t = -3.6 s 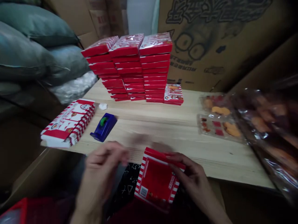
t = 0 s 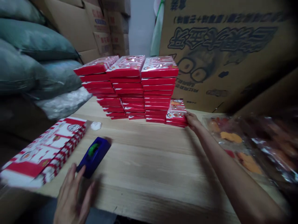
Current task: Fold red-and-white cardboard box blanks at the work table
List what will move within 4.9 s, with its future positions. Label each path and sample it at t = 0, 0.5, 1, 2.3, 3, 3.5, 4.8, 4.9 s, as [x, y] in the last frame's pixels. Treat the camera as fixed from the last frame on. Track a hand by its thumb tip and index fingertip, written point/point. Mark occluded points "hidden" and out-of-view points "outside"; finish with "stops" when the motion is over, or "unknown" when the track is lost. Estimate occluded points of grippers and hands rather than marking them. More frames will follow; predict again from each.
red-and-white box blank: [47, 148] [50, 146] [50, 146] outside outside outside outside outside
left hand: [97, 180]/[89, 163] [54, 154]/[50, 153] outside/[29, 182] outside/[162, 210] outside/[162, 217] [144, 203]/[145, 191] [150, 201]/[143, 182] [151, 202]/[148, 187]

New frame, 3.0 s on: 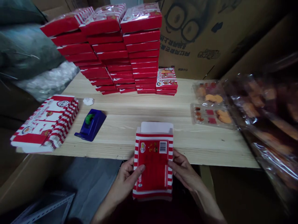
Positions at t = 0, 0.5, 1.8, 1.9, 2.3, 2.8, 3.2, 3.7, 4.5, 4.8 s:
red-and-white box blank: [154, 163] [148, 171] [148, 180] [148, 181] [151, 178] [152, 186] [152, 183] [152, 181] [153, 182] [152, 179]
left hand: [144, 164]/[148, 155] [135, 149]/[136, 144] [139, 148]/[134, 139] [140, 148]/[138, 141] [143, 151]/[149, 144] [147, 155]/[152, 151] [148, 150]/[153, 147] [149, 150]/[153, 149] [159, 149]/[163, 148] [157, 149]/[160, 148]
right hand: [169, 161]/[163, 148] [161, 167]/[156, 155] [160, 149]/[160, 145] [162, 149]/[163, 138] [164, 150]/[160, 145] [161, 156]/[157, 152] [160, 151]/[155, 148] [160, 149]/[154, 148] [164, 155]/[158, 143] [162, 157]/[157, 142]

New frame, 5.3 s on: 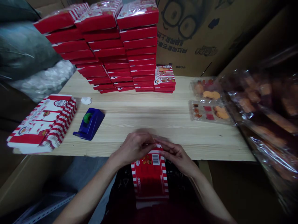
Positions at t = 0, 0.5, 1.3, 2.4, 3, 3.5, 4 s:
red-and-white box blank: [150, 174] [147, 177] [150, 177] [158, 175] [181, 159] [162, 167] [139, 152]
left hand: [155, 145]/[155, 147] [153, 148]/[153, 151] [138, 150]/[142, 147] [94, 139]/[90, 132] unknown
right hand: [159, 153]/[155, 139] [156, 156]/[152, 141] [162, 153]/[157, 146] [170, 151]/[164, 143] [197, 162]/[182, 147] [186, 145]/[184, 135] [163, 155]/[154, 149]

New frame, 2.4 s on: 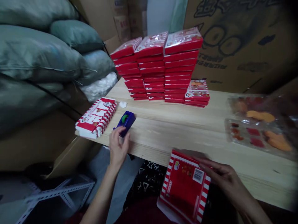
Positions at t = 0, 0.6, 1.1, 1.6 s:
red-and-white box blank: [185, 187] [219, 176] [190, 180] [178, 154]
right hand: [202, 166]/[194, 157] [243, 184]/[221, 164] [225, 165]/[221, 154] [202, 164]/[196, 154]

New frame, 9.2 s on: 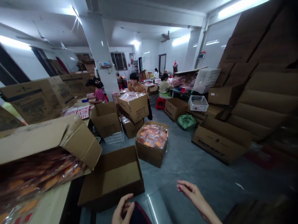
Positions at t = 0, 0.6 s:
right hand: [181, 184]/[176, 182] [196, 124]/[194, 126]

